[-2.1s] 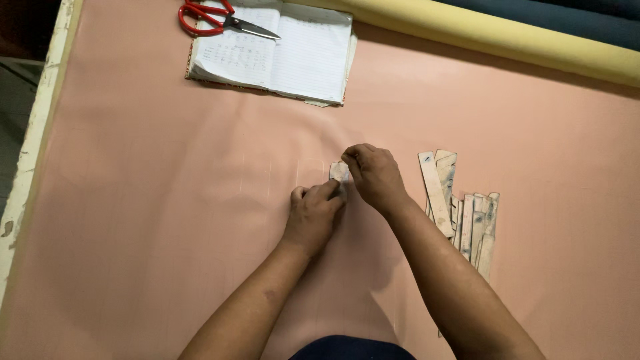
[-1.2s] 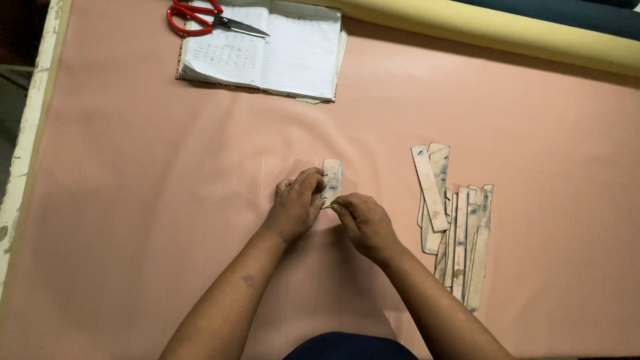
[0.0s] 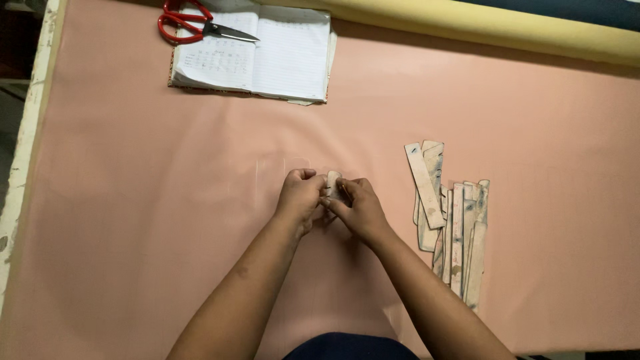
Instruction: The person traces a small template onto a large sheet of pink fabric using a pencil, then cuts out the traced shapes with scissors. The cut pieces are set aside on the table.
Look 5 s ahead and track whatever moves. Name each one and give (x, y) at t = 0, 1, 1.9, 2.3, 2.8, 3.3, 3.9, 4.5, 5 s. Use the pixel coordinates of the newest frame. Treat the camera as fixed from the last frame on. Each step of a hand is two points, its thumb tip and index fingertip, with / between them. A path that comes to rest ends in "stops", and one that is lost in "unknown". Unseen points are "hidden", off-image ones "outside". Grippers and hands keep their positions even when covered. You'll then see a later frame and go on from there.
small notched cardboard template: (332, 184) (351, 184) (352, 181) (347, 175) (350, 178) (351, 179) (352, 182) stops
thin yellow pencil: hidden (357, 186) hidden hidden hidden (360, 162) (365, 187) (366, 201) (366, 212)
left hand: (324, 177)/(318, 171) (331, 195)/(341, 184) (350, 205)/(348, 192) (353, 225)/(352, 195) (352, 218)/(350, 194) (350, 216)/(350, 195) (344, 202)/(355, 195) (347, 196)/(348, 194) (344, 196)/(347, 193)
right hand: (330, 198)/(341, 181) (357, 189)/(362, 185) (371, 173)/(370, 171) (347, 180)/(350, 181) (346, 160)/(349, 160) (363, 161)/(365, 160) (369, 184)/(371, 183) (371, 204)/(372, 201) (371, 213)/(372, 209)

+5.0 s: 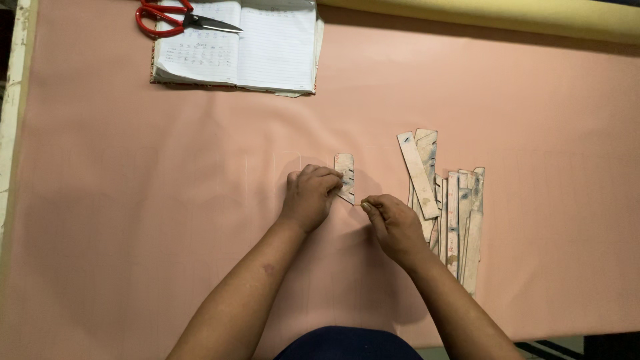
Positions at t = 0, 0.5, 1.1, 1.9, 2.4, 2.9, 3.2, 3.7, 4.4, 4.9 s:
small notched cardboard template: (345, 177) (345, 177) (345, 177) (285, 192) (278, 195) stops
thin yellow pencil: (359, 205) (350, 188) (362, 191) (383, 199) (387, 198) (380, 191) (374, 197) (364, 203) (368, 196) (361, 198)
left hand: (337, 189)/(340, 186) (334, 187)/(336, 178) (332, 190)/(341, 178) (285, 232)/(279, 204) (272, 238)/(266, 206) (274, 242)/(263, 205) stops
right hand: (364, 205)/(365, 202) (355, 191)/(356, 188) (368, 179)/(365, 182) (387, 184)/(373, 199) (385, 186)/(374, 198) (373, 197)/(363, 199) (363, 198)/(355, 197) (353, 203)/(350, 200) (355, 197)/(352, 191) (349, 194)/(343, 190)

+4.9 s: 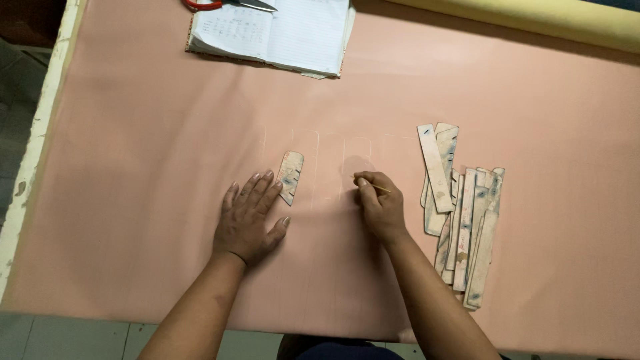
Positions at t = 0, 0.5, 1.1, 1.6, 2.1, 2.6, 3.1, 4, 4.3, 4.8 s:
small notched cardboard template: (290, 177) (290, 177) (290, 177) (290, 177) (290, 177) (290, 177) (288, 177) (298, 187) stops
thin yellow pencil: (375, 186) (356, 182) (356, 191) (336, 186) (328, 182) (326, 189) (339, 197) (310, 185) (306, 182) (313, 193)
right hand: (363, 181)/(357, 177) (345, 179)/(339, 176) (345, 188)/(339, 185) (328, 184)/(321, 177) (320, 180)/(314, 176) (316, 186)/(311, 182) (329, 194)/(322, 190) (302, 180)/(300, 174) (305, 179)/(301, 175) (310, 189)/(306, 185)

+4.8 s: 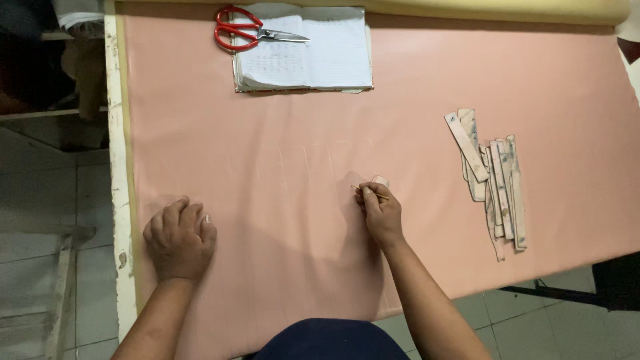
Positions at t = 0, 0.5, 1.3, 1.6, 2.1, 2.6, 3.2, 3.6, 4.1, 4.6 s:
thin yellow pencil: (370, 193) (360, 190) (348, 197) (345, 195) (331, 198) (327, 190) (317, 189) (304, 194) (280, 191) (281, 193)
right hand: (367, 190)/(360, 187) (356, 186)/(349, 184) (342, 193)/(336, 191) (343, 193)/(337, 192) (322, 196)/(317, 195) (321, 189)/(315, 187) (309, 189)/(304, 187) (296, 193)/(291, 191) (272, 192)/(268, 190) (271, 194)/(267, 193)

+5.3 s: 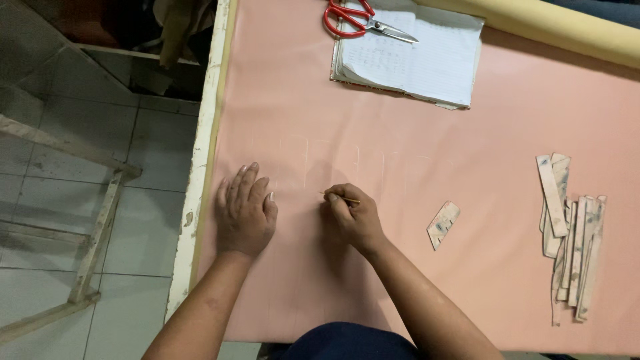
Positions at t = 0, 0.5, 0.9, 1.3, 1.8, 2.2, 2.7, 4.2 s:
thin yellow pencil: (342, 198) (318, 189) (316, 193) (313, 193) (289, 191) (286, 184) (268, 175) (353, 168)
left hand: (270, 198)/(265, 179) (270, 199)/(265, 180) (266, 199)/(263, 182) (245, 198)/(240, 186) (238, 199)/(232, 187) (241, 198)/(234, 184) (236, 198)/(226, 183) (250, 190)/(232, 173)
right hand: (331, 195)/(326, 194) (311, 189)/(306, 186) (309, 192)/(304, 190) (306, 193)/(301, 191) (285, 192)/(280, 189) (282, 183)/(278, 179) (263, 177)/(257, 172) (336, 179)/(339, 189)

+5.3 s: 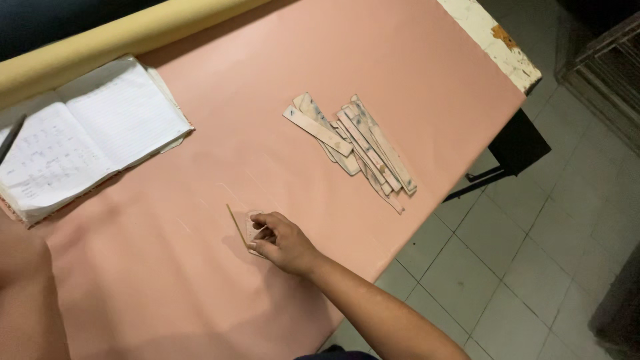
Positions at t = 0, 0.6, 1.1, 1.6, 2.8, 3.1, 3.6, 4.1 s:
thin yellow pencil: (238, 227) (255, 227) hidden hidden hidden hidden hidden hidden
red-handled scissors: (10, 142) (390, 229) (457, 157) (483, 109) (456, 19) (454, 16) (443, 20) (448, 13)
left hand: (42, 185)/(24, 187) (368, 242)/(372, 244) (442, 175)/(441, 175) (475, 123)/(468, 124) (445, 38)/(436, 38) (443, 41)/(442, 42) (447, 33)/(448, 37) (451, 29)/(449, 30)
right hand: (251, 245)/(252, 218) (404, 245)/(384, 233) (490, 148)/(463, 157) (488, 124)/(470, 120) (463, 20)/(458, 25) (462, 18)/(455, 23) (450, 19)/(445, 26) (455, 13)/(450, 19)

